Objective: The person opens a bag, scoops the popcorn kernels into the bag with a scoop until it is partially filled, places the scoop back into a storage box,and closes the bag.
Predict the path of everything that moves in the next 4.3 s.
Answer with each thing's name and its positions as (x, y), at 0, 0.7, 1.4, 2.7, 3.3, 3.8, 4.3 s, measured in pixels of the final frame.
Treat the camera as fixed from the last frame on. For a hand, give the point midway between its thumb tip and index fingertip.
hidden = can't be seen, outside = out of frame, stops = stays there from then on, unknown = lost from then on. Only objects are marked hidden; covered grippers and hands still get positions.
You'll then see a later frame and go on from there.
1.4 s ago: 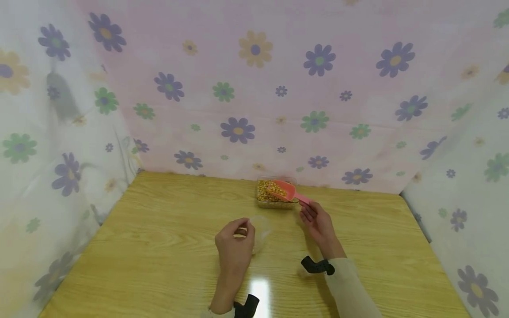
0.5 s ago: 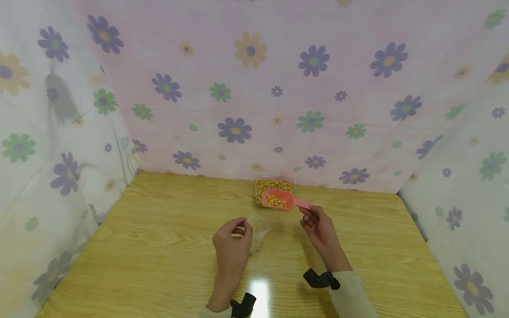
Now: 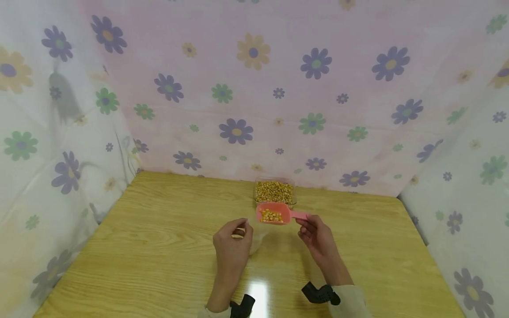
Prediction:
pink plastic scoop: (278, 214) (276, 224) (276, 228) (274, 228) (274, 232) (291, 227) (296, 206)
right hand: (301, 214) (298, 224) (298, 226) (295, 225) (284, 233) (305, 230) (313, 206)

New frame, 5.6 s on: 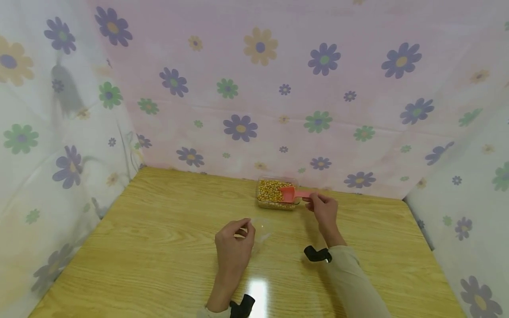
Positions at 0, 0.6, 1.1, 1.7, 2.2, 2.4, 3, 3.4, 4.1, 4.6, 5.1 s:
pink plastic scoop: (292, 194) (291, 195) (288, 195) (290, 194) (285, 198) (281, 201) (275, 216) (273, 231) stops
small clear plastic bag: (260, 237) (258, 236) (256, 237) (255, 237) (256, 237) (255, 238) (256, 239) (255, 245) stops
right hand: (305, 194) (304, 197) (304, 199) (308, 203) (304, 205) (300, 209) (297, 223) (296, 235) stops

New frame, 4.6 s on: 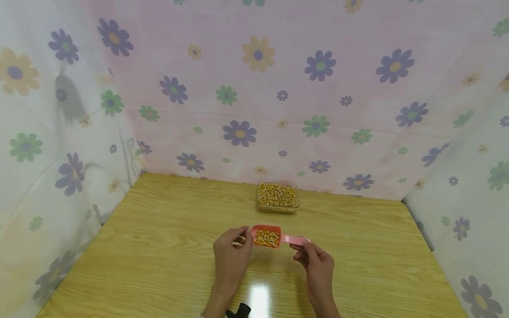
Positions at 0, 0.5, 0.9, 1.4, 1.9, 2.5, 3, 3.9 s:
pink plastic scoop: (273, 237) (272, 237) (272, 237) (271, 239) (270, 240) (269, 242) (292, 225) (299, 199)
right hand: (295, 238) (295, 237) (294, 236) (291, 236) (285, 238) (278, 241) (309, 223) (311, 198)

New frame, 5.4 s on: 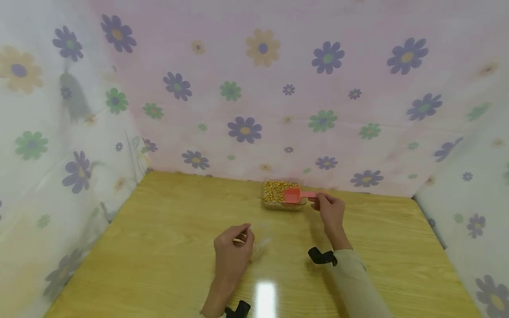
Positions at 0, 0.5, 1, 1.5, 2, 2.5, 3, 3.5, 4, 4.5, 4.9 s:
pink plastic scoop: (297, 195) (295, 197) (296, 191) (296, 190) (299, 195) (277, 218) (276, 229) stops
right hand: (311, 194) (310, 198) (314, 201) (315, 201) (316, 207) (299, 225) (300, 234) (301, 231) (298, 230) (295, 230) (293, 230)

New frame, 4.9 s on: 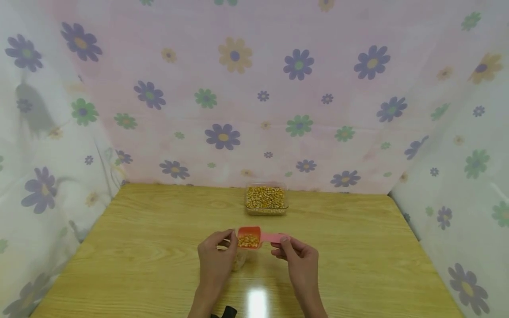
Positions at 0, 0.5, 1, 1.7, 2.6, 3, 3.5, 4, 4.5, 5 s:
pink plastic scoop: (256, 238) (257, 238) (259, 238) (276, 230) (285, 196) (281, 199) (280, 201) (279, 199) (279, 194) (275, 197)
right hand: (275, 235) (275, 235) (272, 236) (292, 228) (288, 192) (291, 194) (295, 199) (297, 202) (297, 202) (294, 207)

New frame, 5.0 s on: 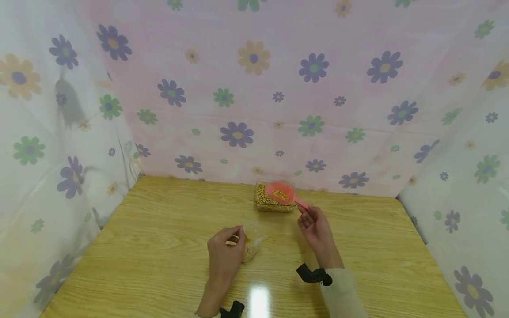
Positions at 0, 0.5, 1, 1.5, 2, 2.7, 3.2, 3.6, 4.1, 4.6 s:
pink plastic scoop: (285, 194) (271, 214) (265, 229) (266, 236) (267, 236) (267, 235) (268, 235) (268, 235) (295, 219) (302, 203)
right hand: (303, 205) (293, 220) (287, 234) (290, 239) (290, 236) (287, 231) (285, 231) (287, 230) (315, 215) (315, 198)

